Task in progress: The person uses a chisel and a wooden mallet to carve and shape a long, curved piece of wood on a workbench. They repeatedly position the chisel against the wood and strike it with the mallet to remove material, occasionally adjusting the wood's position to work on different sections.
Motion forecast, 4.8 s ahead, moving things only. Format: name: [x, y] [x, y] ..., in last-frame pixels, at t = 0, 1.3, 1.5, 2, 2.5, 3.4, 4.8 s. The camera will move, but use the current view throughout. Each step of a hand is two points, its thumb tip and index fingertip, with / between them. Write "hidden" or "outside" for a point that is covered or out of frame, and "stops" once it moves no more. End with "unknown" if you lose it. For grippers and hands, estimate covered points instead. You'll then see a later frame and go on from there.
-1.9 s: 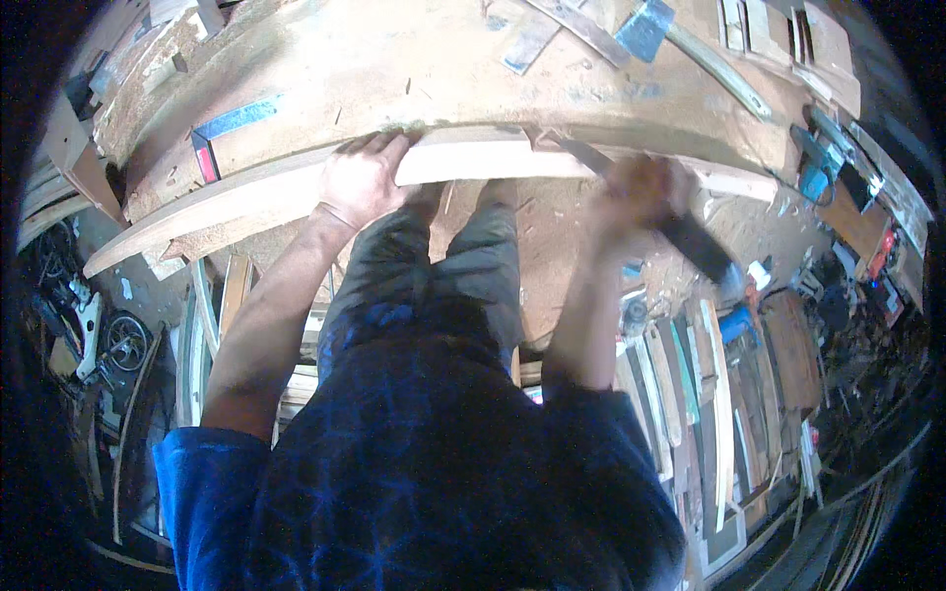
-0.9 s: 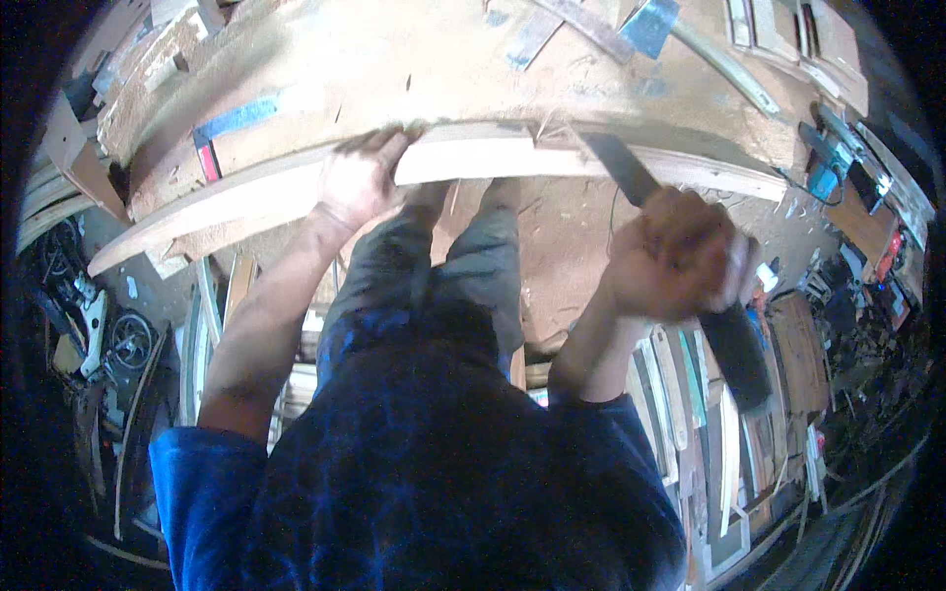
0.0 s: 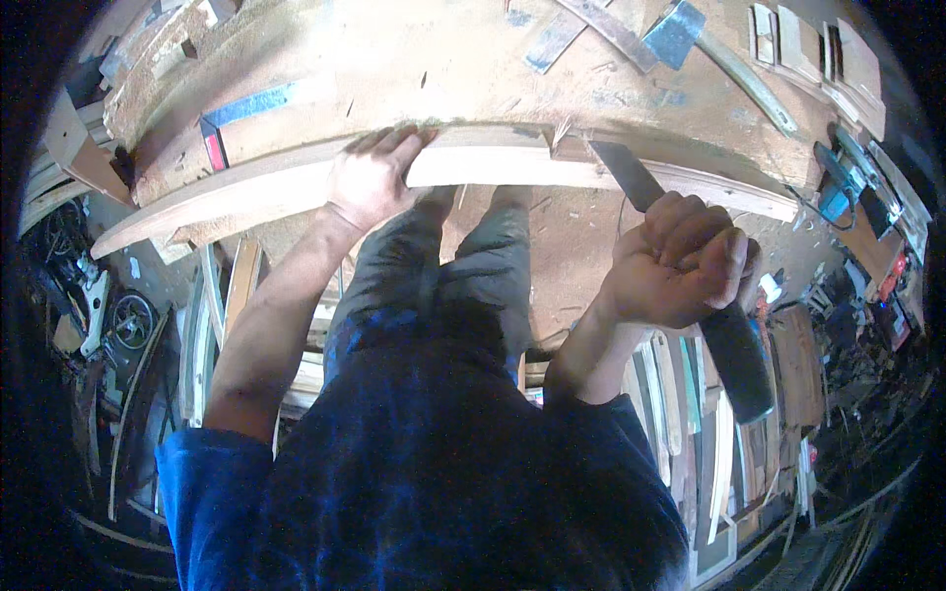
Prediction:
wide chisel with blue handle: [692, 266] [600, 200] [583, 182] [694, 165] [631, 130] [772, 172] [669, 163]
long curved notched wooden plank: [414, 160] [417, 163] [416, 155] [419, 159] [428, 158] [430, 160] [434, 151]
left hand: [429, 177]/[429, 134] [431, 180]/[431, 134] [430, 176]/[430, 130] [429, 179]/[430, 133] [433, 181]/[437, 132] [419, 176]/[411, 131] [395, 127]/[378, 151]
right hand: [681, 199]/[662, 212] [586, 146]/[579, 166] [586, 153]/[571, 166] [680, 108]/[676, 125] [646, 88]/[646, 102] [784, 172]/[772, 152] [709, 183]/[682, 155]

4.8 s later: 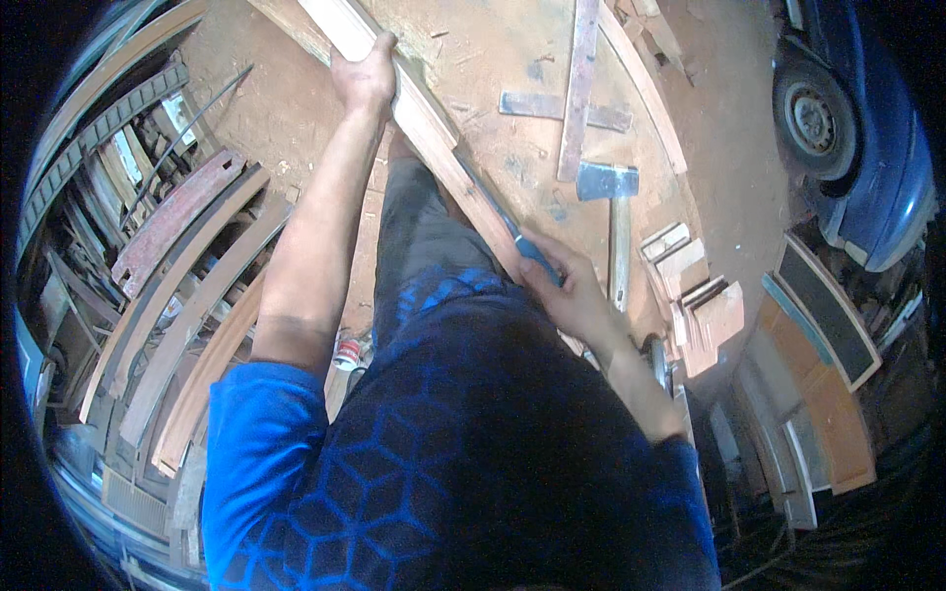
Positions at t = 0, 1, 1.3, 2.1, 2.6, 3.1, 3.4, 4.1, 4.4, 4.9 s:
wide chisel with blue handle: [514, 232] [518, 229] [508, 222] [559, 231] [570, 242] [591, 229] [564, 231] [521, 234] [566, 248] [550, 250]
long curved notched wooden plank: [387, 77] [386, 70] [384, 64] [399, 56] [386, 62] [377, 62] [374, 51] [392, 31] [372, 45] [349, 9]
left hand: [392, 36]/[361, 37] [395, 37]/[359, 36] [394, 38]/[356, 37] [401, 34]/[357, 29] [419, 73]/[378, 53] [438, 182]/[460, 166] [428, 139]/[412, 96] [417, 57]/[335, 36] [392, 63]/[349, 49] [318, 38]/[335, 43]
right hand: [529, 267]/[528, 236] [531, 256]/[527, 224] [515, 253]/[511, 227] [563, 252]/[540, 240] [568, 282]/[576, 248] [586, 262]/[600, 248] [562, 270]/[566, 249] [544, 274]/[534, 247] [536, 293]/[560, 284] [503, 292]/[550, 266]

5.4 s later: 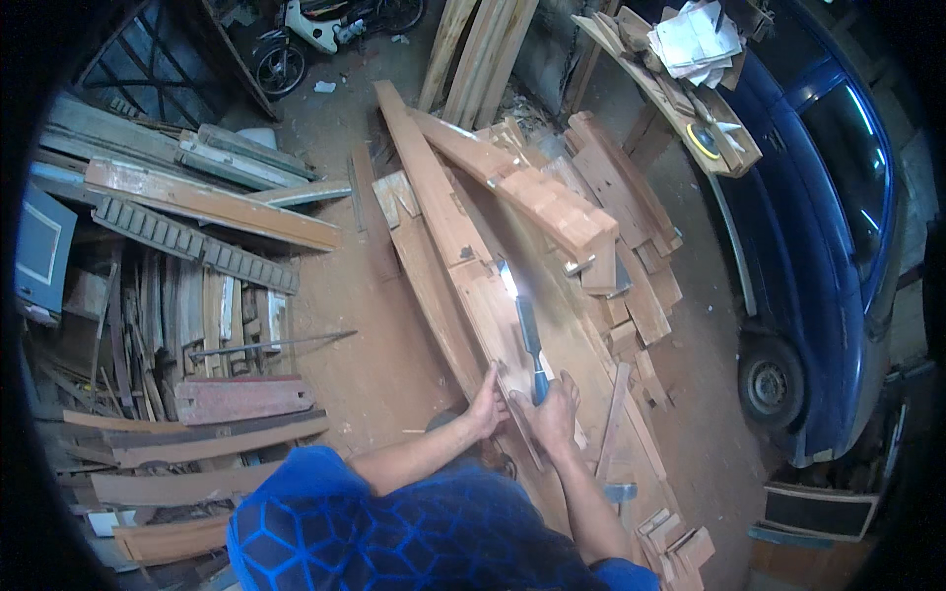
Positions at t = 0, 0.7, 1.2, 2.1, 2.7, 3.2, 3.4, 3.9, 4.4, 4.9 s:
wide chisel with blue handle: [532, 347] [566, 361] [384, 291] [494, 291] [515, 345] [422, 366] [422, 366] [433, 326] [435, 414] [484, 423]
long curved notched wooden plank: [461, 251] [441, 190] stops
long curved notched wooden plank: [510, 180] [510, 180] [503, 169] [629, 353] [567, 344] [467, 384] [461, 374] [491, 378] [518, 430] [531, 468]
left hand: [493, 357]/[514, 368] [468, 226]/[468, 227] [394, 279]/[397, 280] [496, 252]/[503, 269] [544, 311]/[549, 319] [451, 352]/[443, 351] [446, 350]/[433, 349] [447, 315]/[443, 325] [434, 409]/[451, 402] [496, 426]/[482, 416]
right hand: [520, 403]/[554, 387] [535, 390]/[550, 392] [549, 245]/[575, 197] [709, 586]/[772, 517] outside outside/[591, 589] [556, 589]/[577, 571] [544, 532]/[564, 519] [539, 527]/[562, 509] [593, 513]/[608, 501]

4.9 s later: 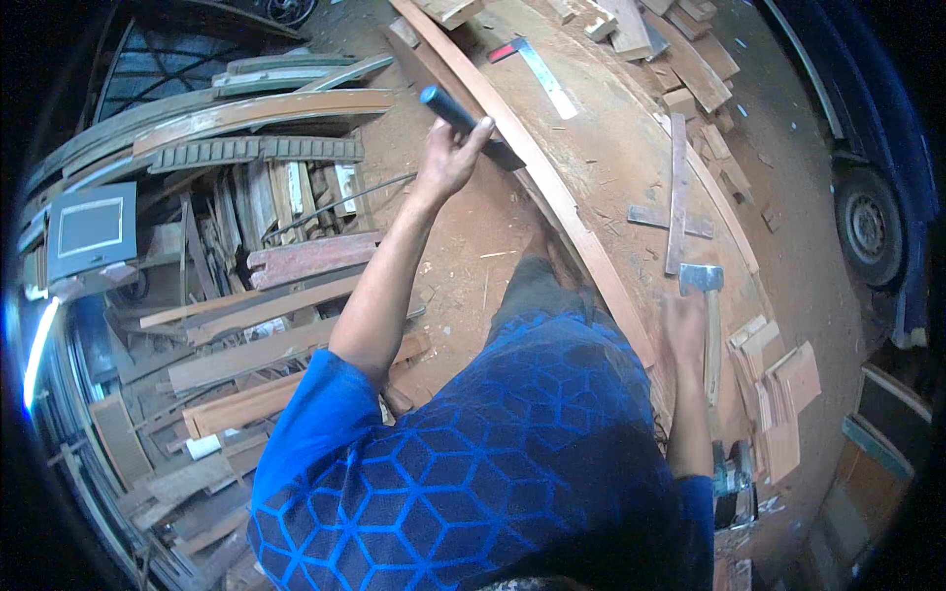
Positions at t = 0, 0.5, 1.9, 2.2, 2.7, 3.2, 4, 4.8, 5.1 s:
wide chisel with blue handle: [470, 129] [556, 127] [597, 178] [597, 181] [589, 188] [588, 188] [574, 183] [594, 181] [597, 183]
hatchet with wooden handle: [711, 318] [705, 304] [679, 317] [678, 311] [779, 209] [737, 177] [653, 223] [697, 248] [717, 228]
left hand: [478, 122]/[473, 128] [567, 109]/[569, 109] [634, 170]/[620, 179] [635, 177]/[625, 181] [623, 184]/[604, 195] [619, 191]/[603, 195] [601, 182]/[599, 179] [626, 175]/[609, 188] [628, 179]/[608, 193]
right hand: [662, 297]/[680, 282] [701, 326]/[718, 304] [669, 324]/[668, 313] [669, 318]/[668, 309] [736, 206]/[720, 196] [683, 182]/[682, 173] [640, 221]/[642, 221] [683, 228]/[673, 248] [695, 209]/[685, 223]

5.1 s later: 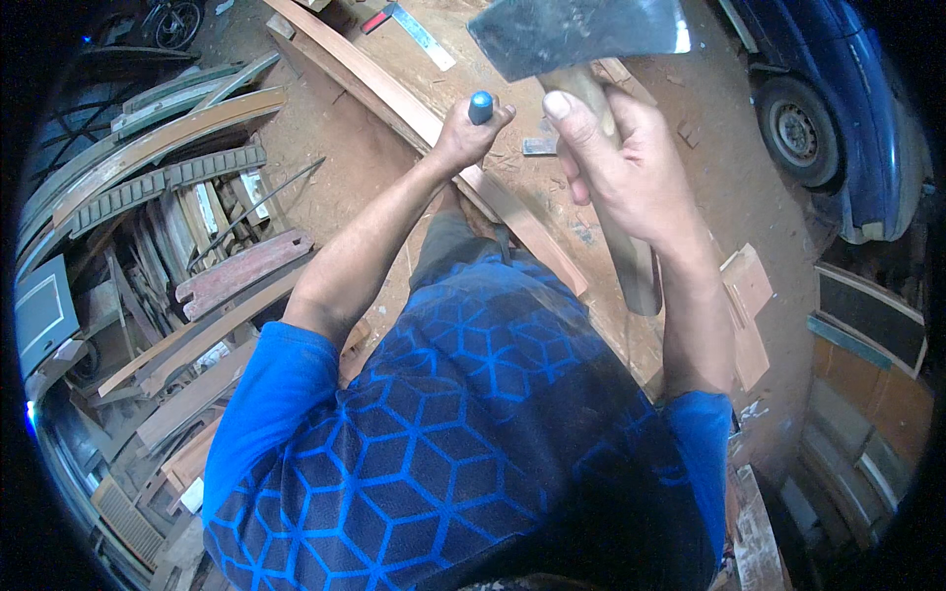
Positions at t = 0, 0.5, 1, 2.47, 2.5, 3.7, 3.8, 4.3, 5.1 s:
wide chisel with blue handle: [479, 121] [480, 120] [470, 125] [569, 220] [565, 217] [481, 176] [492, 174] [487, 203] [482, 180]
long curved notched wooden plank: [432, 130] [432, 130] [432, 130] [418, 92] [410, 89] [415, 119] stops
hatchet with wooden handle: [591, 126] [597, 58] [560, 92] [622, 270] stops
left hand: [511, 110]/[494, 129] [512, 111]/[492, 129] [499, 118]/[491, 124] [473, 166]/[482, 113] [458, 159]/[469, 107] [424, 139]/[435, 116] stops
right hand: [550, 107]/[553, 130] [520, 25]/[532, 35] [505, 95]/[526, 92] [572, 192]/[565, 209] [571, 191]/[562, 209] [495, 175]/[486, 182] [505, 165]/[497, 174] [499, 183]/[494, 190] [513, 205]/[498, 209]

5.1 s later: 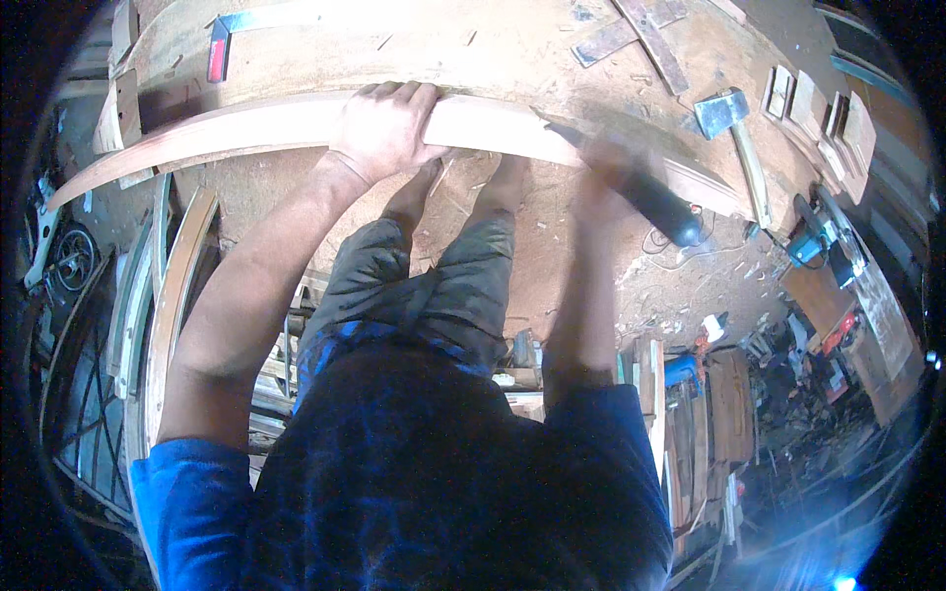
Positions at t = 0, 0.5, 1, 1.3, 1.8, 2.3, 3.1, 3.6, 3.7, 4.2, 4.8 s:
wide chisel with blue handle: [625, 177] [708, 247] [635, 150] [623, 163] [689, 226] [730, 228] [631, 170] [723, 275] [622, 163] [702, 233] [676, 190]
long curved notched wooden plank: [406, 120] [399, 126] [407, 120] [399, 120] [437, 110] [418, 119] [433, 119] [407, 118] stops
left hand: [443, 137]/[427, 97] [436, 136]/[422, 101] [440, 141]/[424, 105] [444, 137]/[435, 97] outside/[565, 566] [403, 140]/[390, 88] [403, 138]/[395, 89] [405, 140]/[387, 93] [409, 138]/[390, 92] stops
right hand: [708, 214]/[681, 221] [741, 234]/[706, 236] [693, 166]/[664, 186] [640, 129]/[626, 162] [711, 196]/[688, 220] [755, 209]/[723, 221] [696, 196]/[676, 199] [718, 208]/[688, 215] [664, 157]/[645, 174] [696, 193]/[678, 207] [652, 145]/[650, 153]

